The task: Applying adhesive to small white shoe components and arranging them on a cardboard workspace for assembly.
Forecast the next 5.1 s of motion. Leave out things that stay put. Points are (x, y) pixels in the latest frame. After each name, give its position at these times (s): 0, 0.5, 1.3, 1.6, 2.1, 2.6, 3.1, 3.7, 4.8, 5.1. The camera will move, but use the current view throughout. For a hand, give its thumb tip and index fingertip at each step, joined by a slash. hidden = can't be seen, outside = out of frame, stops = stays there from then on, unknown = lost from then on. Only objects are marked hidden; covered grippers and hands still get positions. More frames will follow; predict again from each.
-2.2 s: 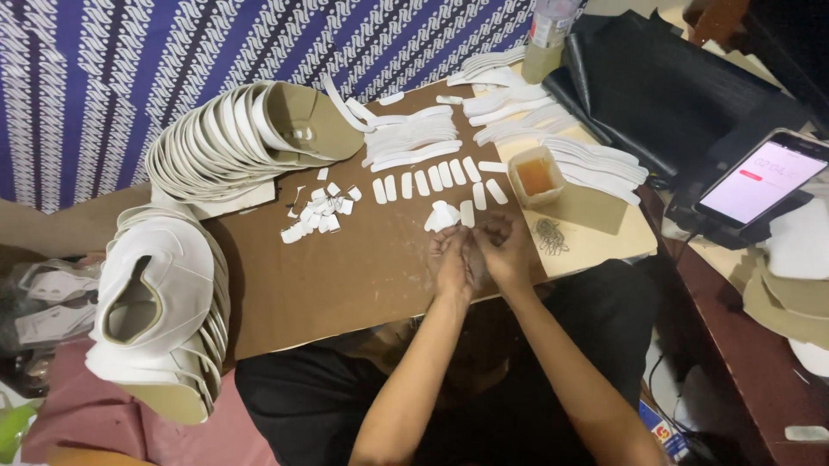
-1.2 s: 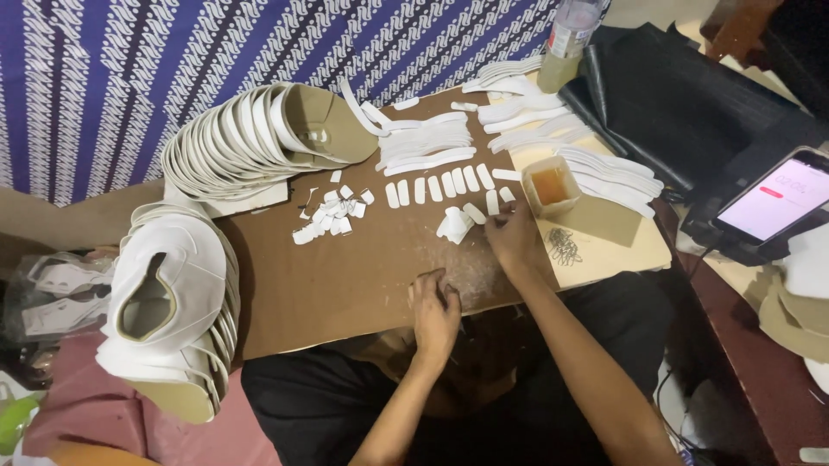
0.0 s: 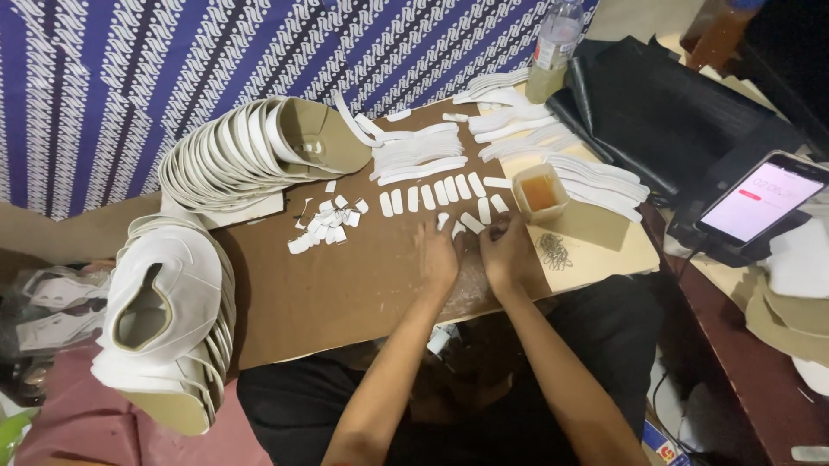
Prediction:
bunch of small white tabs: (448, 225) (438, 234) (419, 241) stops
left hand: (462, 232)/(456, 219) (442, 239)/(438, 231) (462, 249)/(468, 235) (464, 236)/(463, 237) (460, 230)/(458, 225) (463, 233)/(459, 223) (459, 230)/(460, 215) (545, 227)/(533, 165) (539, 222)/(529, 172) (538, 223)/(527, 172)
right hand: (489, 229)/(502, 219) (483, 233)/(497, 218) (488, 233)/(503, 219) (547, 248)/(556, 229) (539, 216)/(590, 181) (527, 218)/(584, 178) (532, 220)/(588, 178) (588, 220)/(573, 199) (581, 213)/(568, 196) (588, 213)/(584, 214)

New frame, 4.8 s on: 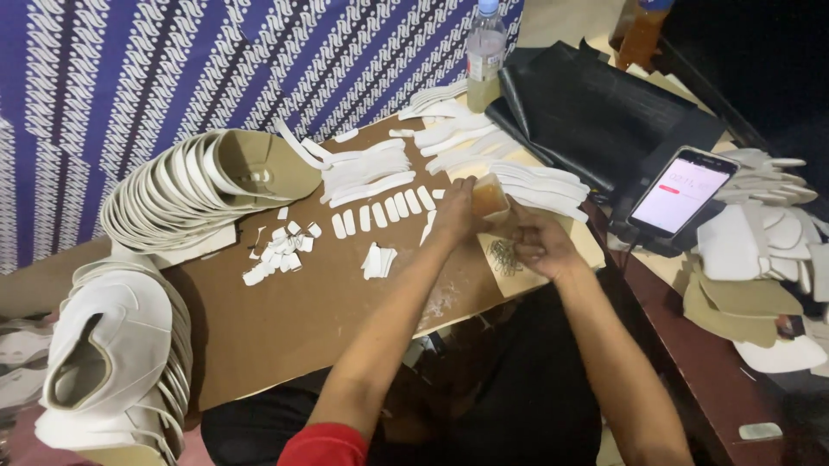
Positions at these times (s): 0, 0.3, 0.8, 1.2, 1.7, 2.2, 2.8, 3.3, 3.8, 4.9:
left hand: (489, 229)/(475, 181) (488, 229)/(474, 180) (489, 229)/(476, 182) (491, 229)/(477, 183) (490, 229)/(476, 182) (491, 232)/(477, 184) (487, 234)/(461, 173) (342, 286)/(352, 285) (330, 275)/(338, 291) (386, 261)/(382, 252)
right hand: (519, 218)/(508, 202) (522, 219)/(519, 220) (522, 236)/(514, 222) (518, 237)/(524, 240) (525, 231)/(517, 230) (525, 238)/(514, 233) (556, 266)/(566, 253) (545, 286)/(545, 284) (538, 291)/(542, 281) (534, 289)/(534, 282)

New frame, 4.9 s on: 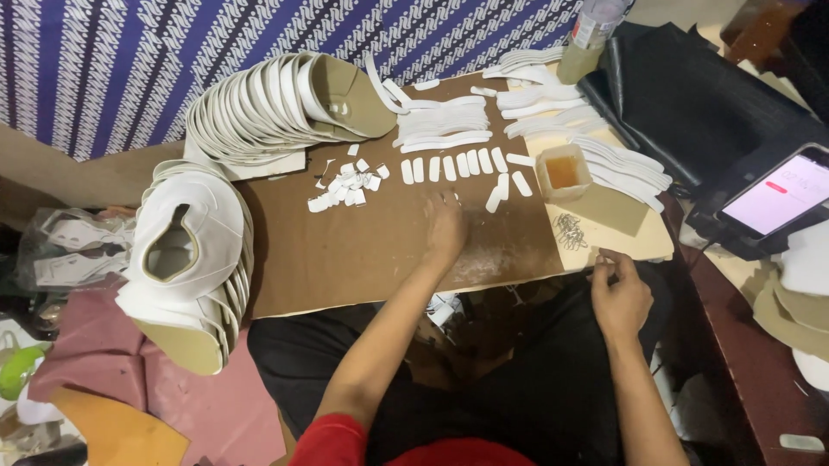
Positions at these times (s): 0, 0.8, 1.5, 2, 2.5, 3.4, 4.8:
bunch of small white tabs: (448, 205) (382, 227) stops
small white oblong tab: (407, 171) (407, 171) (407, 171) (407, 170) (384, 168) (482, 263) (467, 266)
left hand: (452, 210)/(449, 201) (393, 229)/(377, 211) (393, 216)/(387, 202) (406, 173)/(402, 164) (389, 169)/(385, 166) (483, 251)/(496, 258) (471, 258)/(481, 260)
right hand: (604, 260)/(603, 254) (589, 240)/(591, 229) (604, 235)/(611, 226) (622, 228)/(605, 232) (599, 231)/(606, 223) (556, 221)/(561, 211) (561, 215)/(559, 208)

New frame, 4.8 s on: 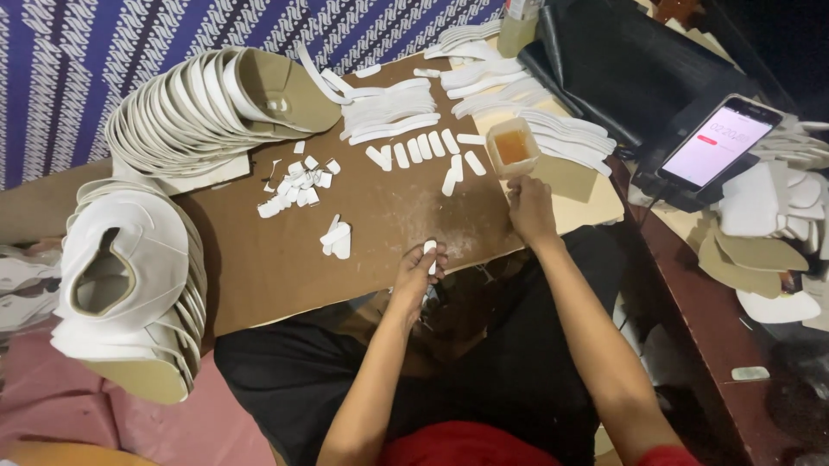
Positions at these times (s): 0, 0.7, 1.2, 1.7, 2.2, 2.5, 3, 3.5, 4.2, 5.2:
small white oblong tab: (430, 256) (430, 255) (430, 254) (428, 239) (446, 250) (450, 249) (448, 241) (454, 250) (446, 250) (456, 246)
left hand: (433, 248)/(443, 248) (433, 247)/(444, 248) (433, 248)/(443, 246) (430, 233)/(440, 231) (450, 239)/(453, 242) (458, 242)/(457, 240) (454, 238)/(455, 239) (452, 251)/(454, 246) (467, 257)/(460, 237) (451, 249)/(452, 237)
right hand: (516, 194)/(513, 187) (513, 193)/(511, 186) (517, 195)/(510, 185) (541, 172)/(537, 170) (478, 214)/(481, 209) (459, 229)/(460, 228) (451, 232)/(456, 227) (454, 251)/(460, 247) (466, 247)/(465, 246) (453, 246)/(470, 230)

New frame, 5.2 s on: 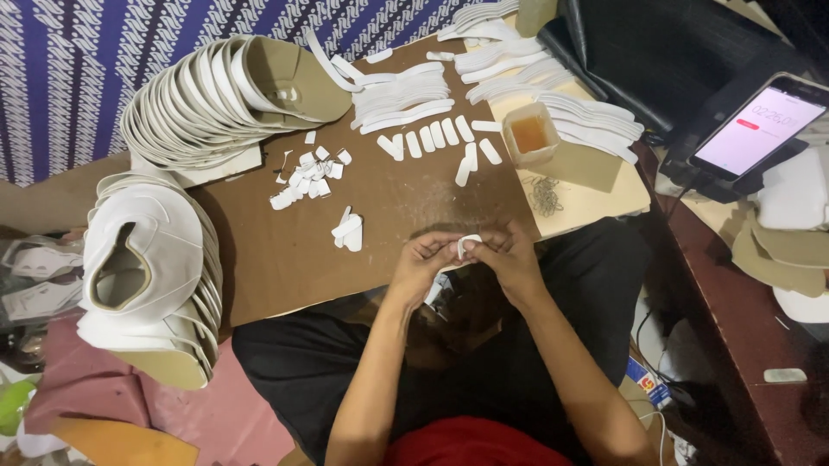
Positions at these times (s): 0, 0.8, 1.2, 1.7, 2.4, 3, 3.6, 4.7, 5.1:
small white oblong tab: (468, 243) (457, 238) (464, 245) (471, 242) (465, 247) (465, 253) (471, 254) (477, 261) (473, 264)
left hand: (462, 246)/(464, 233) (451, 242)/(445, 239) (458, 250)/(451, 246) (461, 244)/(459, 239) (466, 253)/(457, 240) (463, 254)/(456, 244) (472, 258)/(467, 245) (456, 258)/(462, 263) (453, 263)/(460, 272)
right hand: (464, 243)/(482, 226) (478, 248)/(524, 208) (467, 244)/(494, 232) (481, 242)/(510, 227) (483, 253)/(508, 230) (490, 259)/(516, 233) (480, 258)/(497, 248) (465, 264)/(482, 240) (459, 266)/(475, 254)

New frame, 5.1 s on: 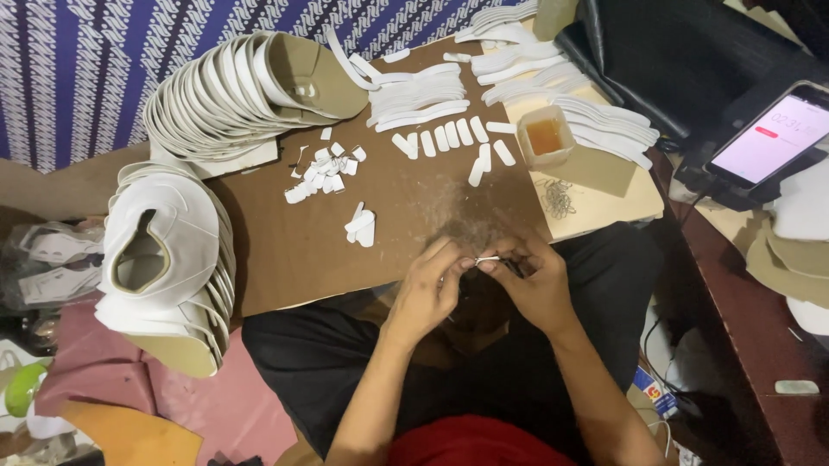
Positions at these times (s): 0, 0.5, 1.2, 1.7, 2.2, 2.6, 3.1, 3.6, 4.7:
small white oblong tab: (487, 259) (476, 257) (460, 251) (446, 239) (449, 240) (449, 246) hidden hidden hidden
small white oblong tab: (402, 144) (402, 144) (402, 144) (402, 144) (402, 144) (402, 144) (402, 144) (402, 144) (424, 166)
small metal ring: hidden hidden (458, 244) (443, 229) (450, 229) (453, 237) hidden hidden hidden
left hand: (466, 258)/(473, 267) (462, 253)/(461, 253) (453, 250)/(451, 243) (444, 236)/(444, 235) (444, 244)/(445, 245) (450, 251)/(447, 249) (340, 177)/(345, 179) (336, 152)/(334, 158) (411, 173)/(418, 173)
right hand: (473, 261)/(489, 250) (467, 262)/(476, 247) (454, 245)/(472, 240) (443, 239)/(470, 238) (450, 231)/(469, 217) (443, 238)/(462, 232) (454, 223)/(466, 210) (477, 216)/(480, 209) (486, 208)/(490, 205)

